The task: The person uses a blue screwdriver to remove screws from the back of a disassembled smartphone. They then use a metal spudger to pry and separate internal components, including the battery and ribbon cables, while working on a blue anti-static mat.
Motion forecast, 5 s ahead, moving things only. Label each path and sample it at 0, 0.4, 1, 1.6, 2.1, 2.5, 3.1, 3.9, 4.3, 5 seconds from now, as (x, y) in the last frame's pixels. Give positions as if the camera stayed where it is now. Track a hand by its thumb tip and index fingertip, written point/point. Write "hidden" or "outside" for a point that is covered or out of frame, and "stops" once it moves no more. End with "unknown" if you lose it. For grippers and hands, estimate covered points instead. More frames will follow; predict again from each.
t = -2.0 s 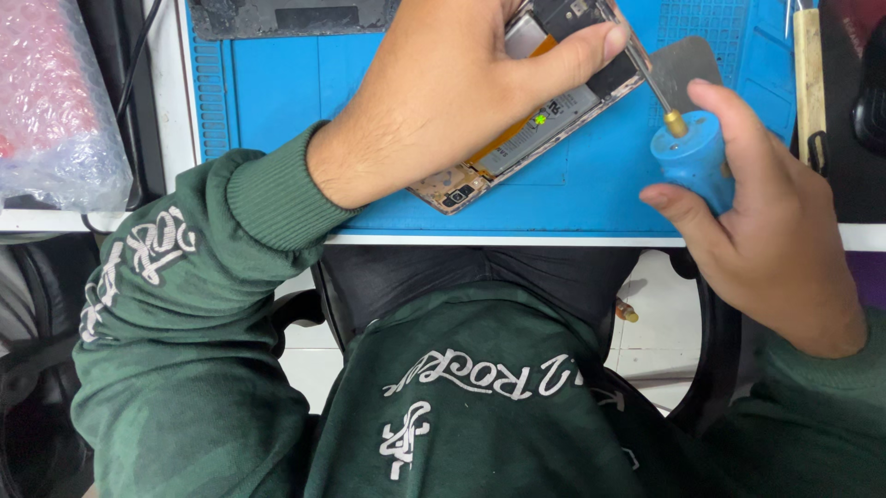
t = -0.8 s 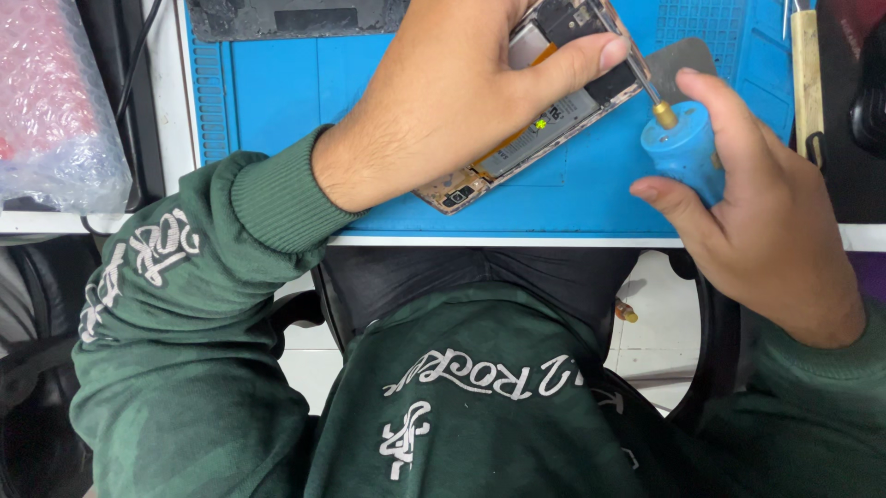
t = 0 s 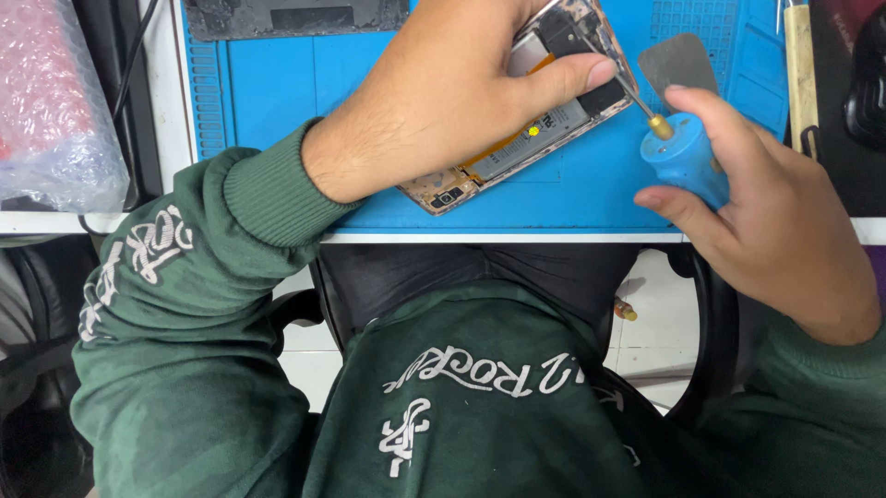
blue electric screwdriver-like tool: (682, 155) (682, 151) (812, 78) (582, 187) (455, 297) (462, 305) (473, 311) (458, 305) (464, 339) (442, 331)
opened smartphone: (521, 113) (520, 119) (504, 146) stops
pale yellow utility knife: (800, 80) (800, 80) (800, 80) (800, 80) (860, 30) (749, 149) (647, 206) (668, 138) (718, 63) (748, 69)
left hand: (592, 76)/(590, 10) (598, 98)/(591, 50) (595, 81)/(584, 74) (556, 61)/(577, 90) (493, 189)/(522, 199) (509, 203)/(545, 216) (529, 215)/(559, 232) (518, 201)/(560, 210) (526, 219)/(551, 236) (508, 201)/(545, 218)
right hand: (639, 202)/(675, 96) (640, 203)/(674, 87) (754, 94)/(785, 26) (627, 213)/(652, 148) (855, 72)/(858, 40) (776, 164)/(745, 176) (624, 205)/(648, 191) (684, 151)/(687, 166) (691, 101)/(700, 87) (722, 91)/(725, 66)

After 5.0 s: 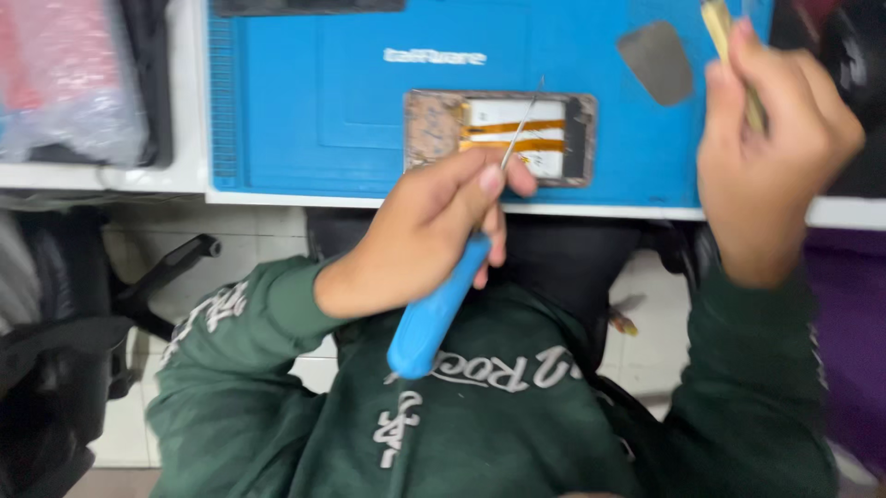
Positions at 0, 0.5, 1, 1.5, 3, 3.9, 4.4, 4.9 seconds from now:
blue electric screwdriver-like tool: (450, 288) (457, 316) (462, 272) (457, 269) (458, 275) (458, 263) (457, 275) (457, 301)
pale yellow utility knife: (731, 55) (713, 35) (628, 138) (594, 162) (619, 133) (629, 126) (726, 61) (729, 31)
left hand: (514, 165)/(548, 189) (515, 181)/(538, 204) (515, 169)/(537, 179) (506, 168)/(529, 179) (513, 174)/(542, 181) (517, 158)/(548, 160) (513, 171)/(542, 177) (526, 186)/(552, 190)
right hand: (711, 79)/(710, 53) (690, 77)/(688, 63) (629, 153)/(635, 135) (610, 161)/(614, 155) (625, 142)/(632, 123) (652, 124)/(648, 129) (700, 67)/(685, 54) (704, 68)/(697, 41)

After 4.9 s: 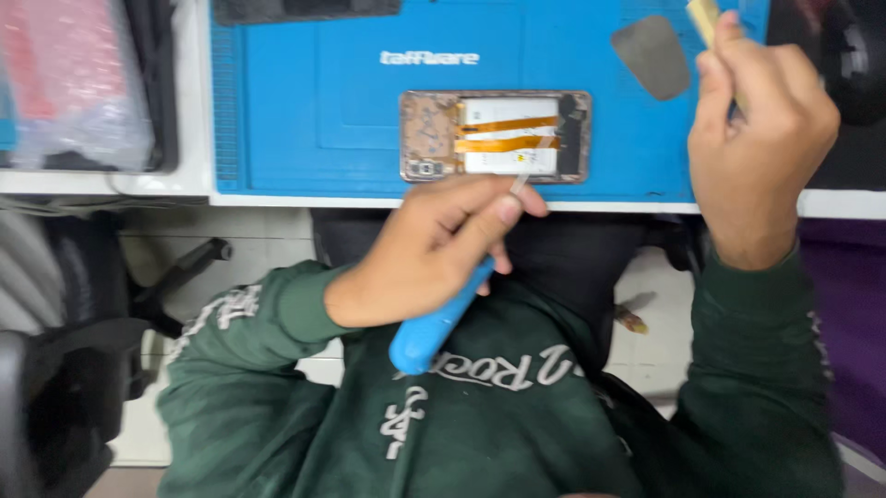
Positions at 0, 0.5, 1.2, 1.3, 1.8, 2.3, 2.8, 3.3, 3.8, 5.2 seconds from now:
blue electric screwdriver-like tool: (451, 304) (463, 288) (448, 278) (461, 257) (447, 275) (444, 302) (438, 314) (436, 297) (432, 239) (667, 150)
pale yellow utility knife: (714, 36) (681, 44) (733, 27) (676, 88) (712, 61) (709, 61) (706, 50) (685, 73) (620, 148) (768, 60)
left hand: (517, 191)/(544, 195) (523, 190)/(546, 194) (523, 188)/(548, 162) (514, 184)/(541, 158) (510, 181)/(539, 175) (512, 189)/(552, 186) (507, 199)/(551, 188) (492, 183)/(535, 179) (500, 158)/(507, 114) outside/(507, 2)
right hand: (693, 72)/(685, 46) (695, 91)/(683, 69) (715, 78)/(709, 60) (680, 119)/(675, 104) (699, 68)/(702, 47) (699, 83)/(697, 52) (696, 84)/(696, 61) (675, 88)/(681, 81) (627, 149)/(610, 140) (628, 189)/(630, 141)

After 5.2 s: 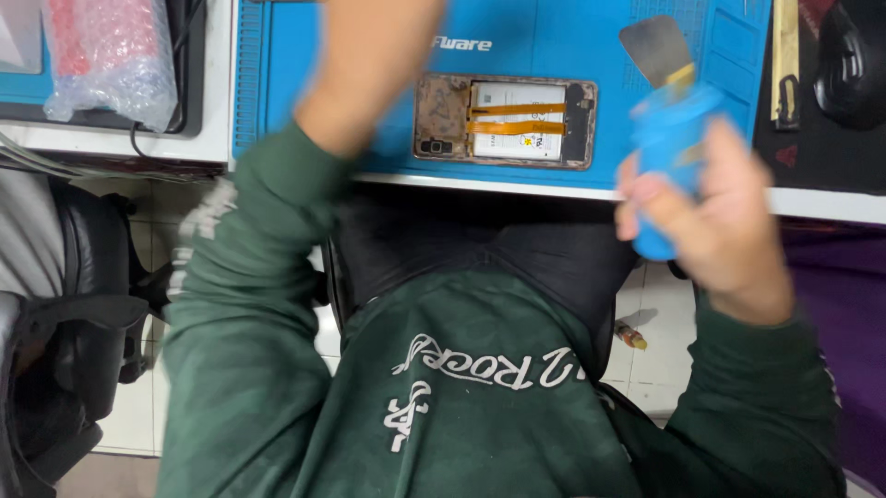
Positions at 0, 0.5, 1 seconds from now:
blue electric screwdriver-like tool: (671, 145) (653, 109) (750, 71)
left hand: outside (418, 43)/(409, 31) unknown
right hand: (633, 182)/(636, 137) (630, 144)/(637, 86) (721, 94)/(735, 61)

